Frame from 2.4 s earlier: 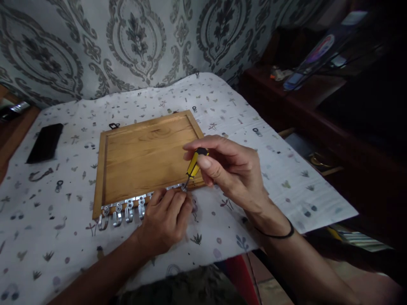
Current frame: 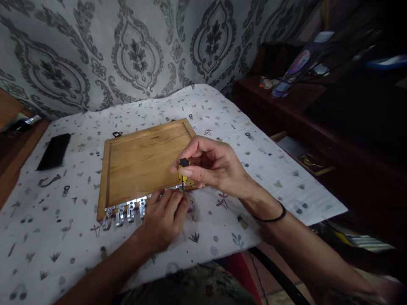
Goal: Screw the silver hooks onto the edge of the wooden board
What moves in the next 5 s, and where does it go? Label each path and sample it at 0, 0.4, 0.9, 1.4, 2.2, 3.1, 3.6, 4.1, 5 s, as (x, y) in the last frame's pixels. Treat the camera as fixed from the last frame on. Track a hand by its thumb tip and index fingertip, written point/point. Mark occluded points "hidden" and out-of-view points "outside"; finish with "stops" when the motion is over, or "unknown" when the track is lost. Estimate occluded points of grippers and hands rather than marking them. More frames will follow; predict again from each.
yellow and black screwdriver: (184, 173) (182, 170) (184, 168) (184, 169) (184, 170) (183, 168) (181, 168) (182, 166) (184, 162)
right hand: (175, 174)/(183, 163) (169, 175)/(175, 166) (172, 176)/(176, 168) (171, 175)/(182, 175) (174, 171)/(169, 165) (168, 173)/(178, 171) (175, 170)/(173, 164) (168, 172)/(182, 168) (174, 166)/(186, 168)

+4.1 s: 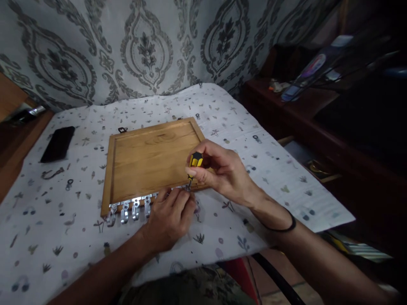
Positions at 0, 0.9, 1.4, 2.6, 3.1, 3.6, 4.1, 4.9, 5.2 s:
yellow and black screwdriver: (195, 166) (195, 162) (197, 164) (197, 169) (198, 166) (204, 166) hidden hidden hidden
left hand: (192, 201)/(192, 200) (193, 200)/(194, 199) (192, 202)/(195, 198) (193, 200)/(195, 199) (190, 203)/(194, 198) (204, 160)/(204, 151) (231, 129)/(228, 150) (245, 126)/(227, 154) (238, 124)/(224, 157)
right hand: (181, 172)/(193, 168) (186, 165)/(197, 168) (189, 168)/(200, 172) (186, 176)/(196, 174) (188, 172)/(200, 173) (191, 174)/(200, 175) (191, 186)/(186, 184) (189, 192)/(184, 189) (189, 191)/(185, 188)

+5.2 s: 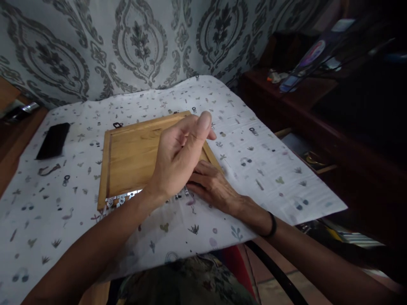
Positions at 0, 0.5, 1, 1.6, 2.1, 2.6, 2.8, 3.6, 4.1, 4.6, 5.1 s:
yellow and black screwdriver: hidden hidden hidden (210, 177) (208, 175) (207, 165) (207, 161) (205, 159) (219, 177) (215, 180) (208, 180)
left hand: (223, 111)/(213, 147) (238, 121)/(222, 156) (236, 117)/(216, 152) (214, 99)/(206, 146) (210, 102)/(206, 145) (233, 124)/(210, 159) (227, 119)/(206, 154) (215, 122)/(204, 155) (220, 120)/(208, 151) (217, 127)/(204, 155) (215, 126)/(199, 153)

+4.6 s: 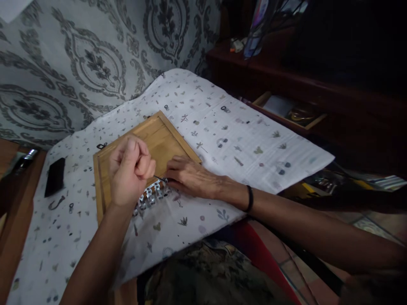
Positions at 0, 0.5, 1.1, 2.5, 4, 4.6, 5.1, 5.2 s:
yellow and black screwdriver: (156, 176) (151, 178) (147, 178) (141, 172) hidden (150, 176) stops
left hand: (135, 133)/(145, 157) (136, 132)/(142, 156) (139, 134)/(146, 159) (125, 127)/(139, 146) (145, 131)/(158, 161) (117, 119)/(141, 154) (126, 130)/(147, 158) (134, 131)/(150, 159)
right hand: (164, 184)/(168, 181) (166, 179)/(163, 179) stops

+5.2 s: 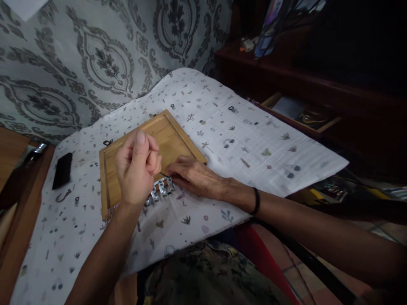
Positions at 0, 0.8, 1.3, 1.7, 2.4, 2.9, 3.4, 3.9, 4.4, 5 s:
left hand: (146, 126)/(158, 155) (155, 129)/(161, 159) (165, 131)/(168, 154) (148, 124)/(152, 137) (155, 126)/(162, 150) (142, 120)/(151, 139) (157, 123)/(162, 147) (144, 118)/(154, 143) (166, 129)/(168, 157) (143, 129)/(155, 158)

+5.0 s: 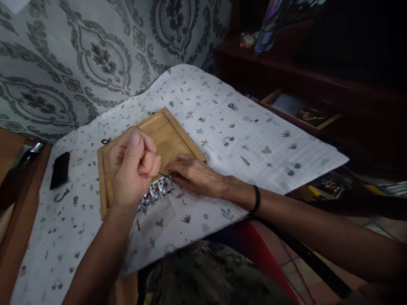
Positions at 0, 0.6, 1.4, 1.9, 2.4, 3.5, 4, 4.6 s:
yellow and black screwdriver: (159, 173) (158, 173) (148, 163) (155, 166) (166, 171) (164, 173) (154, 167) (164, 172)
left hand: (141, 127)/(154, 157) (140, 129)/(153, 157) (146, 127)/(154, 150) (149, 122)/(151, 135) (151, 119)/(159, 147) (150, 118)/(158, 148) (151, 124)/(157, 145) (148, 122)/(155, 147)

